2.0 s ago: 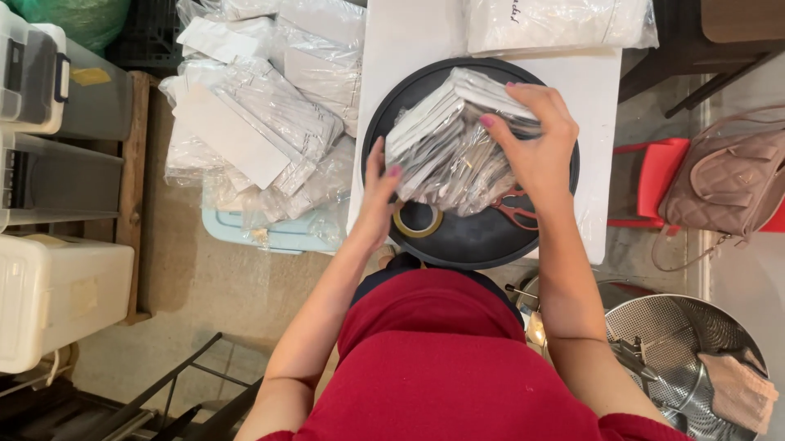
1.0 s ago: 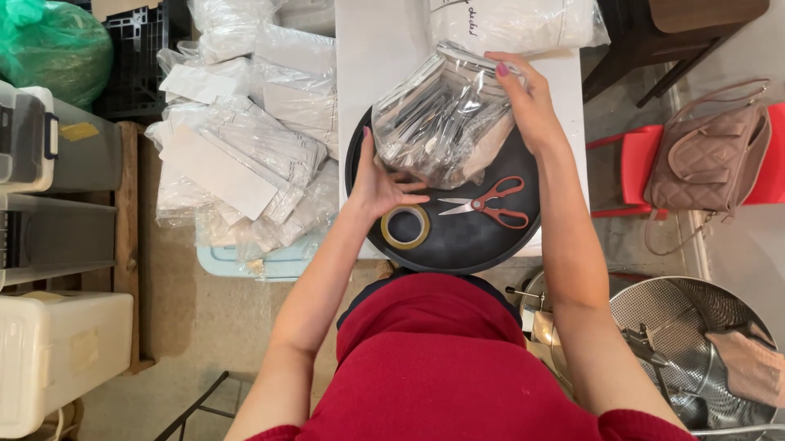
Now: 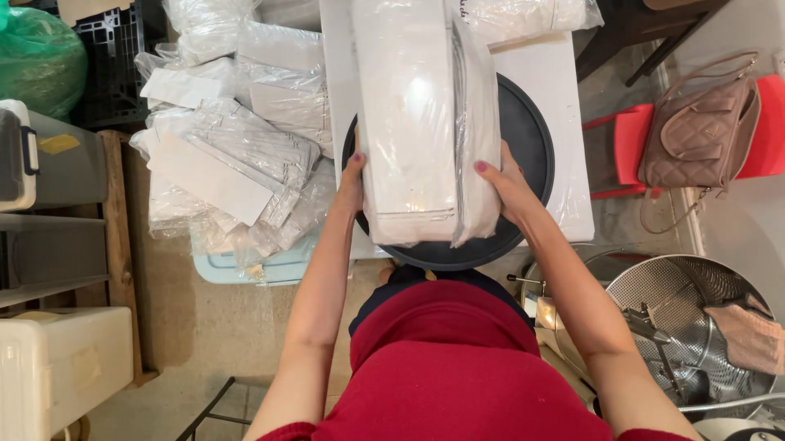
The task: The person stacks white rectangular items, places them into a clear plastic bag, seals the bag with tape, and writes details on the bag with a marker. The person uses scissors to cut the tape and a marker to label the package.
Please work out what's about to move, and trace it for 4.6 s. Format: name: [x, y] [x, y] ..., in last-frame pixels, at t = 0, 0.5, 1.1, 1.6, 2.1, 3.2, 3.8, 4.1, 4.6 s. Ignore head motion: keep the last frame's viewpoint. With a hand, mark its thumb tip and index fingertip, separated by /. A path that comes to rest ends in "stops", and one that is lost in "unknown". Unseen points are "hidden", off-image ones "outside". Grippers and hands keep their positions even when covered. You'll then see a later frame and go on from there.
clear plastic bag of white flat pouches: [424, 120] [434, 97] [425, 98] [386, 103] [393, 102] [401, 111] stops
left hand: [363, 144]/[371, 121] [412, 99]/[403, 96] [403, 96]/[392, 95] [361, 100]/[351, 103] [383, 99]/[353, 113] [389, 250]/[384, 214] [355, 255]/[348, 218] [345, 256]/[335, 224] [336, 266]/[327, 246]
right hand: [473, 157]/[482, 133] [474, 125]/[500, 99] [460, 116]/[485, 102] [411, 84]/[435, 80] [436, 77]/[444, 71] [374, 194]/[348, 189] [349, 209]/[302, 217] [351, 213]/[304, 224] [334, 223]/[300, 236]

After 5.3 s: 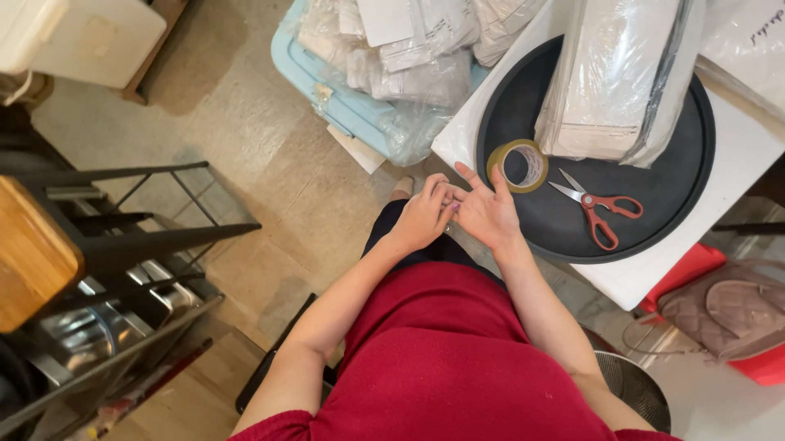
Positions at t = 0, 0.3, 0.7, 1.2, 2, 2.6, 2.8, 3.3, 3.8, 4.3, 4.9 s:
clear plastic bag of white flat pouches: [619, 71] [619, 71] [619, 71] [619, 71] [619, 71] [586, 18] outside outside outside [633, 26] [627, 18]
round black tray: [595, 147] [595, 147] [595, 147] [595, 147] [595, 147] [595, 147] [595, 147] [595, 147] [595, 147] [595, 147] [572, 152]
left hand: [457, 204]/[448, 195] [448, 215]/[437, 213] [453, 215]/[442, 216] [468, 204]/[453, 205] [524, 101]/[517, 111] outside/[572, 26] outside/[564, 13] outside outside [598, 29]/outside [595, 7]/[568, 17]
right hand: [497, 164]/[456, 164] [481, 176]/[443, 180] [486, 175]/[450, 180] [508, 167]/[469, 168] [707, 99]/[703, 102] [615, 15]/[662, 38] [539, 3]/outside [373, 5]/outside [608, 12]/outside [631, 86]/[661, 91] [613, 235]/[611, 249]

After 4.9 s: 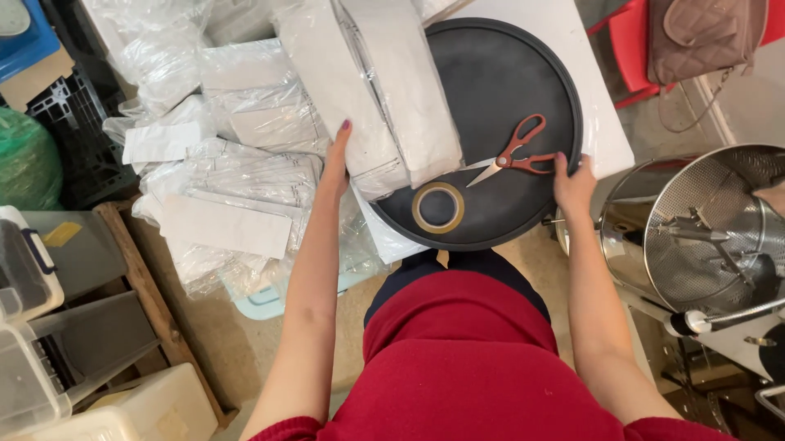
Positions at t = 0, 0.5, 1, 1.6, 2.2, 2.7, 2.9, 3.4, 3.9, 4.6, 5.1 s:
clear plastic bag of white flat pouches: [374, 86] [385, 95] [411, 112] [411, 112] [411, 112] [448, 101] [423, 109] stops
round black tray: [464, 135] [475, 139] [513, 123] [508, 134] [492, 149] [485, 145] [485, 147] stops
black marker: hidden hidden [355, 136] [337, 113] [319, 92] [363, 74] [355, 88] [402, 159] [490, 207] [516, 187] [567, 227]
black marker cap: hidden hidden hidden hidden hidden hidden hidden hidden [460, 235] [474, 209] [487, 242]
left hand: [352, 116]/[349, 119] [382, 119]/[350, 130] [391, 197]/[386, 154] [370, 131]/[364, 126] [330, 104]/[330, 104] [377, 99]/[375, 97] [364, 115]/[360, 107] [397, 179]/[393, 168] [465, 236]/[458, 262] [482, 219]/[483, 226] [525, 268]/[500, 305]
right hand: [560, 151]/[574, 155] [572, 143]/[583, 156] [608, 126]/[624, 142] [607, 149]/[621, 163] [578, 196]/[591, 206] [559, 199]/[568, 219] [564, 199]/[593, 205] [458, 171]/[437, 163] [451, 205]/[463, 220] [486, 167]/[485, 189] [571, 180]/[567, 233]

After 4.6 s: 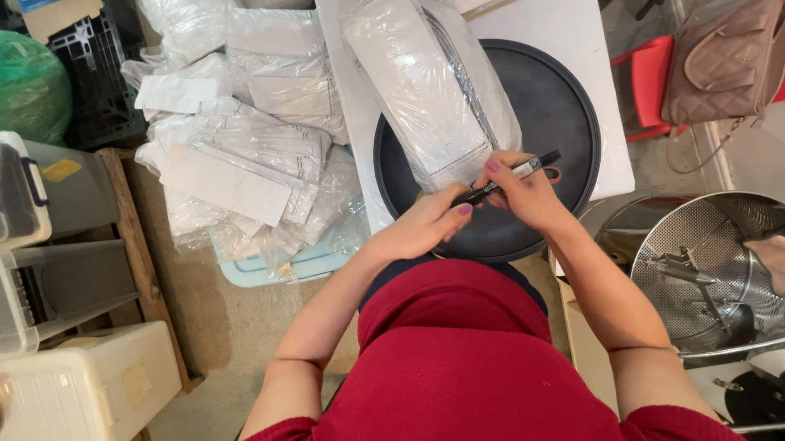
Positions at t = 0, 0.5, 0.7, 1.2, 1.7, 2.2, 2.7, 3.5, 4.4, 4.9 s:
clear plastic bag of white flat pouches: [432, 92] [432, 92] [432, 92] [433, 92] [433, 82] [496, 91] [497, 91] [474, 81] [516, 91] [534, 112]
black marker: [508, 178] [548, 213] [669, 160] [536, 87] [500, 101] [569, 150] [560, 141] [516, 149] [574, 116] [593, 129]
black marker cap: [466, 198] [474, 234] [477, 248] [382, 128] [367, 93] [426, 90] [424, 113] [416, 70] [492, 147] [475, 129]
left hand: [472, 208]/[473, 217] [505, 256]/[475, 290] [486, 259]/[464, 260] [414, 115]/[403, 103] [427, 98]/[373, 87] [470, 104]/[430, 85] [484, 129]/[427, 111] [479, 101]/[411, 73] [517, 168]/[494, 137] [510, 140]/[493, 124]
right hand: [484, 160]/[480, 182] [560, 176]/[549, 230] [727, 106]/[665, 172] [505, 76]/[526, 74] [471, 94]/[491, 91] [563, 128]/[565, 140] [527, 128]/[562, 130] [505, 137]/[513, 142] [541, 113]/[559, 119] [542, 121]/[601, 124]

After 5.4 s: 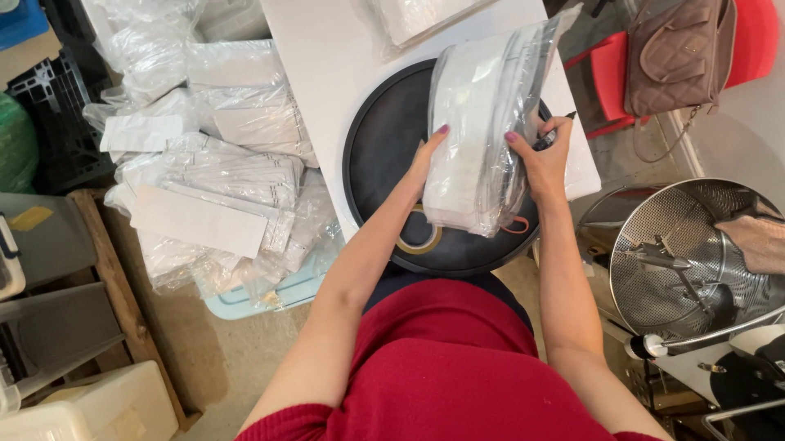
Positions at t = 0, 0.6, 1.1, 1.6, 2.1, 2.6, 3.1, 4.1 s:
clear plastic bag of white flat pouches: [488, 129] [462, 113] [483, 112] [491, 121] stops
black marker: [552, 135] [519, 121] [557, 134] [543, 110] [526, 118] [535, 117] [550, 118] [550, 120]
black marker cap: [417, 137] [395, 119] [453, 118] [466, 124] stops
left hand: [449, 127]/[440, 134] [445, 127]/[405, 121] [476, 122]/[459, 112] [497, 143]/[480, 98] [500, 146]/[485, 100] stops
right hand: [515, 130]/[553, 128] [499, 111]/[516, 111] [525, 123]/[566, 126] [577, 94]/[532, 100] [511, 93]/[519, 117] [528, 91]/[529, 117] [542, 92]/[542, 115] [549, 96]/[547, 120]

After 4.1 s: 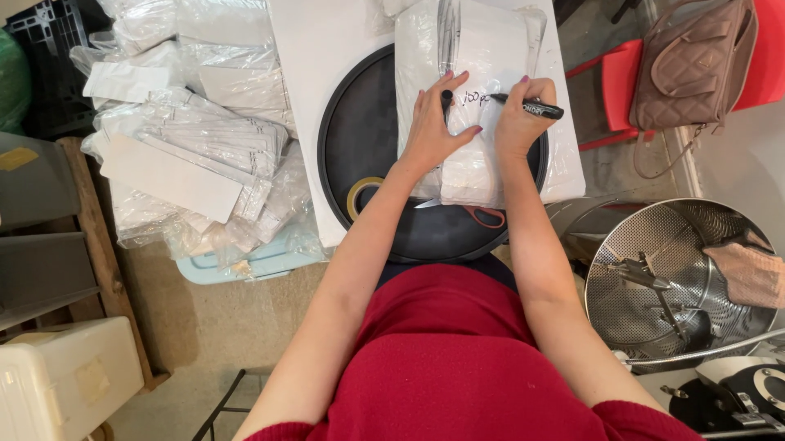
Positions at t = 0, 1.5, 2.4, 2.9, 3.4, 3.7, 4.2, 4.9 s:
black marker: [527, 105] [509, 121] [509, 122] [521, 123] [525, 123] [527, 123] [535, 123] [541, 131]
left hand: [478, 130]/[463, 78] [487, 140]/[464, 79] [486, 142]/[465, 79] [486, 143]/[464, 78] [487, 143]/[464, 78] [488, 144]/[465, 78] [488, 143]/[464, 78] [485, 153]/[461, 76]
right hand: [530, 80]/[524, 105] [498, 91]/[502, 121] [506, 95]/[505, 122] [522, 97]/[518, 123] [528, 98]/[524, 123] [534, 99]/[527, 123] [542, 100]/[534, 122] [546, 106]/[538, 127]

